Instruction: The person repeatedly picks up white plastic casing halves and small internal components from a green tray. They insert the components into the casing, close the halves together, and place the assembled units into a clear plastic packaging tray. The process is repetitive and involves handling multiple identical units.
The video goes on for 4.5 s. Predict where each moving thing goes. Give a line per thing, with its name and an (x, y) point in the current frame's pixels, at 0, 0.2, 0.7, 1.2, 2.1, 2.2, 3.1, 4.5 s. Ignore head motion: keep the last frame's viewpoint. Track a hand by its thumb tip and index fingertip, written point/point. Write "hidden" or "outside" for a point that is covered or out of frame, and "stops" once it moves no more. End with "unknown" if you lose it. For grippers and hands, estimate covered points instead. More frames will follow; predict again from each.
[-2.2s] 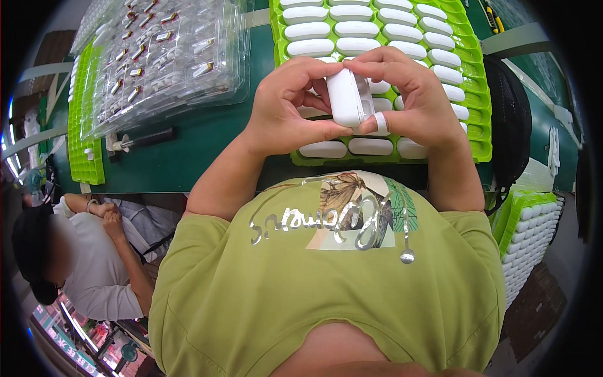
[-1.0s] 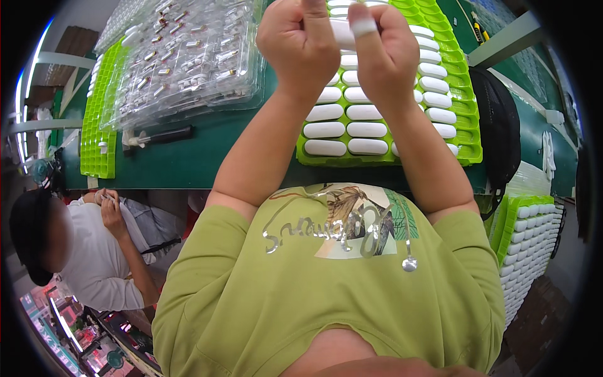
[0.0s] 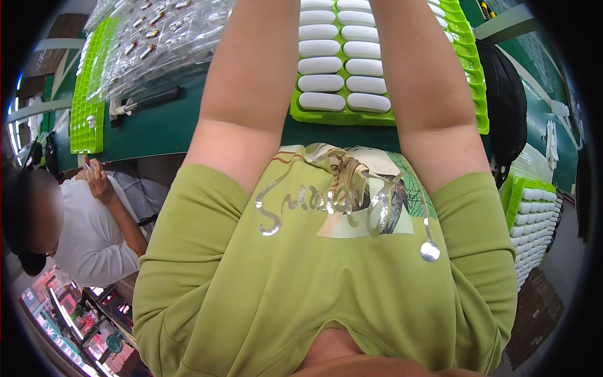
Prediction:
white earbud charging case: hidden hidden (332, 8) (348, 34) (351, 38) (352, 42) (352, 49) outside

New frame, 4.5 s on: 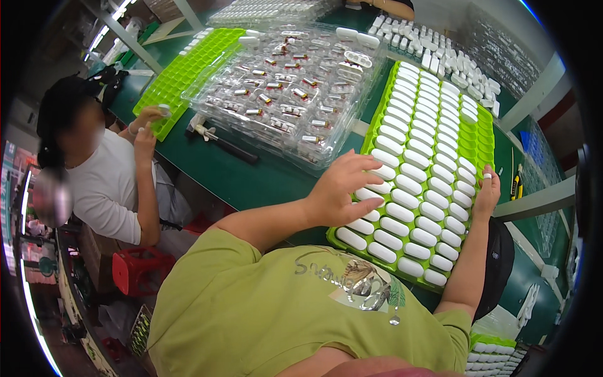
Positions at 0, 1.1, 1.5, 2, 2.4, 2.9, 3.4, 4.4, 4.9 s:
white earbud charging case shell: (368, 41) (394, 89) (405, 116) (393, 165) (380, 163) (370, 164) (370, 166) (375, 200) (372, 198)
white case insert with battery: (358, 58) (358, 58) (358, 58) (358, 58) (358, 58) (356, 57) (390, 124) (389, 219) (398, 210)
left hand: (375, 204)/(379, 184) (367, 37)/(370, 31) (406, 115)/(408, 105) (389, 182)/(390, 159) (379, 192)/(374, 146) (372, 190)/(360, 132) (366, 199)/(374, 145) (361, 221)/(388, 187) (357, 219)/(386, 186)
right hand: (485, 173)/(484, 167) (477, 181)/(480, 178) (466, 166)/(474, 157) (394, 177)/(400, 150) (400, 128)/(401, 131) (373, 68)/(371, 63) (396, 137)/(396, 121) (397, 203)/(395, 192) (394, 215)/(400, 184)

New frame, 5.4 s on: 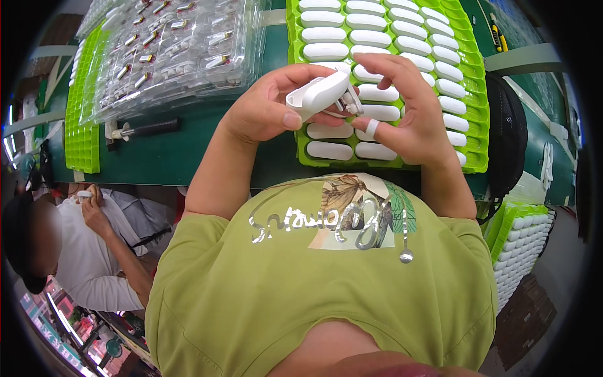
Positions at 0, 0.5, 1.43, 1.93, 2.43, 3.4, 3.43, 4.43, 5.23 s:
white earbud charging case shell: (318, 94) (323, 109) (338, 98) (344, 104) (343, 102) (347, 111) (347, 111) (346, 112) (351, 116)
white case insert with battery: (348, 101) (353, 112) (352, 97) (357, 103) (358, 103) (361, 111) (361, 112) (362, 110) (365, 116)
left hand: (297, 121)/(340, 72) (294, 134)/(346, 85) (342, 127)/(341, 75) (351, 137)/(347, 82) (347, 135)/(346, 75) (348, 138)/(352, 86) (348, 138)/(352, 87) (353, 139)/(351, 86) (357, 142)/(354, 89)
right hand: (366, 115)/(361, 61) (360, 136)/(350, 76) (364, 120)/(357, 70) (368, 127)/(360, 80) (365, 125)/(365, 74) (368, 136)/(361, 88) (368, 136)/(361, 87) (368, 132)/(362, 85) (375, 136)/(363, 87)

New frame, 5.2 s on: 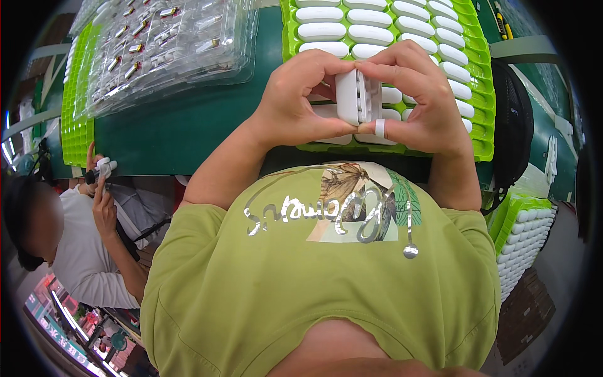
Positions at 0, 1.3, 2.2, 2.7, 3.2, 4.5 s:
white earbud charging case shell: (350, 97) (353, 93) (341, 42) hidden hidden (368, 187)
white case insert with battery: (364, 96) (371, 93) hidden hidden hidden (368, 188)
left hand: (356, 125)/(352, 69) (354, 128)/(349, 67) (306, 3)/(306, 11) unknown
right hand: (375, 118)/(361, 66) (368, 115)/(355, 64) (344, 54)/(358, 35) unknown

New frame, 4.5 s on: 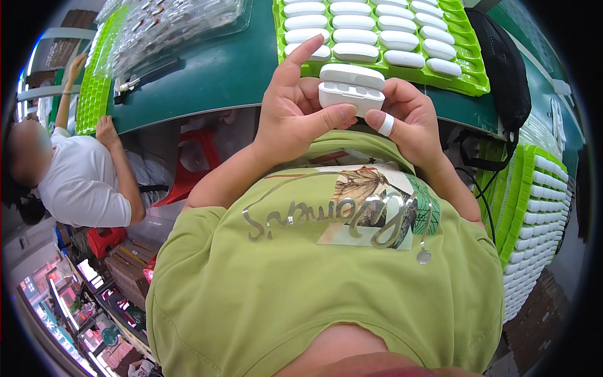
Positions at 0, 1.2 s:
left hand: (348, 111)/(315, 40) (342, 107)/(326, 52)
right hand: (369, 113)/(368, 97) (373, 100)/(362, 91)

